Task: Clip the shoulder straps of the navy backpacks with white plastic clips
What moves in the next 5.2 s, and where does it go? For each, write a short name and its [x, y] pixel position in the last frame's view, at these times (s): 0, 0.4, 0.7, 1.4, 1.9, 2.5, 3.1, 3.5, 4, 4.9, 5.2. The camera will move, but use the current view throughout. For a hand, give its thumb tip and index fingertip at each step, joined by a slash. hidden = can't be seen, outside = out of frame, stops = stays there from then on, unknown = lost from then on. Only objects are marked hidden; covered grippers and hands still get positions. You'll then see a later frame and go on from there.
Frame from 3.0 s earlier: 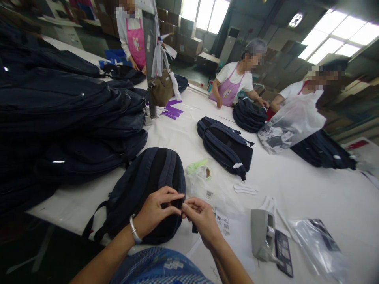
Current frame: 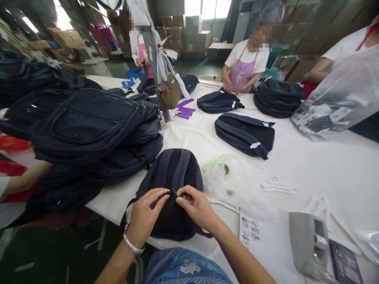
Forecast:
navy backpack with black strap webbing: [170, 189] [170, 189] [169, 188] [166, 190] [165, 192] [166, 193] [168, 190] [164, 191] [162, 190] [167, 187] [170, 186]
left hand: [168, 197]/[169, 192] [165, 193]/[167, 193] [166, 193]/[167, 192] [167, 202]/[171, 198] [163, 199]/[164, 194] [167, 200]/[165, 194] [174, 208]/[177, 204] [200, 222]/[204, 208] [204, 225]/[208, 211] [200, 223]/[202, 207] [195, 210]/[197, 196]
right hand: [178, 199]/[177, 198] [180, 196]/[177, 201] [181, 194]/[178, 200] [181, 193]/[175, 192] [179, 202]/[179, 191] [184, 206]/[183, 201] [185, 207]/[184, 204] [204, 217]/[203, 216] [208, 216]/[208, 217] [202, 211]/[201, 211] [203, 204]/[202, 201]

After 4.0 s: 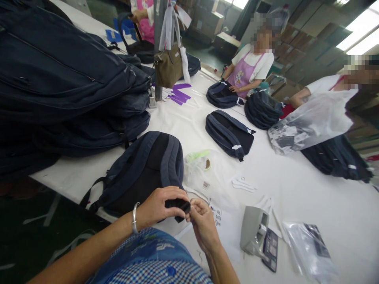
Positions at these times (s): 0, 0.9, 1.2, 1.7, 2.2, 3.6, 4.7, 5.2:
navy backpack with black strap webbing: [145, 174] [152, 171] [155, 172] [151, 178] stops
left hand: [186, 215]/[192, 201] [181, 212]/[185, 197] [178, 199]/[183, 186] [163, 161]/[166, 150] [171, 167]/[178, 161] [181, 167]/[184, 159] [182, 167]/[183, 158] [177, 179]/[181, 169]
right hand: [189, 206]/[189, 206] [185, 201]/[183, 201] [188, 194]/[186, 191] [188, 207]/[185, 206] [181, 188]/[179, 179] [175, 184]/[181, 177] [176, 188]/[173, 181] [170, 186]/[168, 188]

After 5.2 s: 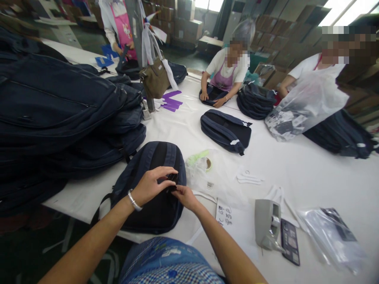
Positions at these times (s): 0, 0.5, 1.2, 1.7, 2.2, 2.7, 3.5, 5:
navy backpack with black strap webbing: [151, 185] [151, 184] [148, 185] [145, 185] [145, 184] [149, 183] [156, 180] [140, 203]
left hand: [174, 183]/[177, 173] [178, 222]/[189, 221] [163, 197]/[164, 199] [168, 202]/[168, 197] [166, 202]/[164, 200] [167, 203]/[168, 201] [152, 204]/[156, 200] [179, 200]/[179, 195]
right hand: [172, 191]/[170, 194] [175, 196]/[176, 199] [173, 197]/[168, 194] [166, 195]/[165, 195] [172, 195]/[168, 191] [169, 195]/[165, 191] [171, 201]/[169, 193] [186, 207]/[190, 193]

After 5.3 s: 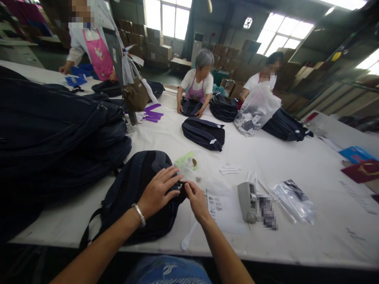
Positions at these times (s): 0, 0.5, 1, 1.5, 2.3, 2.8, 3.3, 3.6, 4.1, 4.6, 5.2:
navy backpack with black strap webbing: [144, 195] [148, 192] [148, 192] [149, 192] [152, 192] [154, 191] [150, 186] [147, 186] [146, 187] stops
left hand: [177, 189]/[181, 179] [175, 186]/[176, 187] [174, 188]/[175, 188] [171, 182]/[173, 180] [171, 180]/[173, 175] [173, 194]/[176, 189] [173, 210]/[176, 199] [169, 207]/[172, 196] [170, 210]/[173, 199] stops
right hand: [187, 185]/[182, 184] [184, 194]/[186, 190] [182, 199]/[182, 197] [179, 200]/[178, 194] [192, 188]/[186, 183] [183, 195]/[181, 191] [177, 204]/[178, 200] [177, 204]/[177, 202] [176, 208]/[175, 206] stops

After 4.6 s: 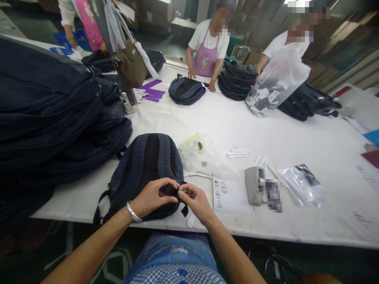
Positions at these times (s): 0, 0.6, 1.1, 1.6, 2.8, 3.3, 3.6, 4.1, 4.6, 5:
navy backpack with black strap webbing: [147, 176] [148, 177] [151, 175] [152, 174] [154, 174] [148, 172] [145, 172] [144, 169] stops

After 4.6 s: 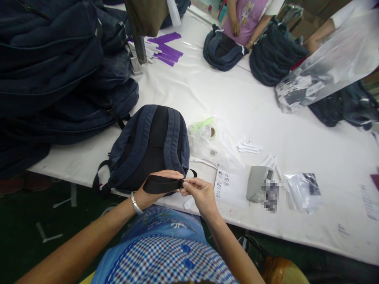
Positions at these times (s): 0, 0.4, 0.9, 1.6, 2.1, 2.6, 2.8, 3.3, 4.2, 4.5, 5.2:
navy backpack with black strap webbing: [151, 148] [151, 147] [151, 148] [149, 150] [152, 153] [155, 153] [156, 153] [157, 154] [165, 157] [167, 158] [169, 156]
left hand: [179, 190]/[183, 180] [179, 188]/[181, 177] [176, 186]/[179, 176] [179, 189]/[179, 184] [180, 188]/[178, 188] [182, 190]/[182, 190] [180, 193]/[181, 191] [177, 196]/[176, 199] [176, 190]/[173, 191] [173, 185]/[168, 188] [177, 190]/[172, 192]
right hand: [184, 183]/[183, 182] [185, 181]/[184, 180] [182, 179]/[182, 179] [183, 188]/[183, 180] [185, 189]/[181, 181] [187, 189]/[184, 184] [186, 191]/[183, 186] [182, 193]/[179, 186] [186, 192]/[181, 181] stops

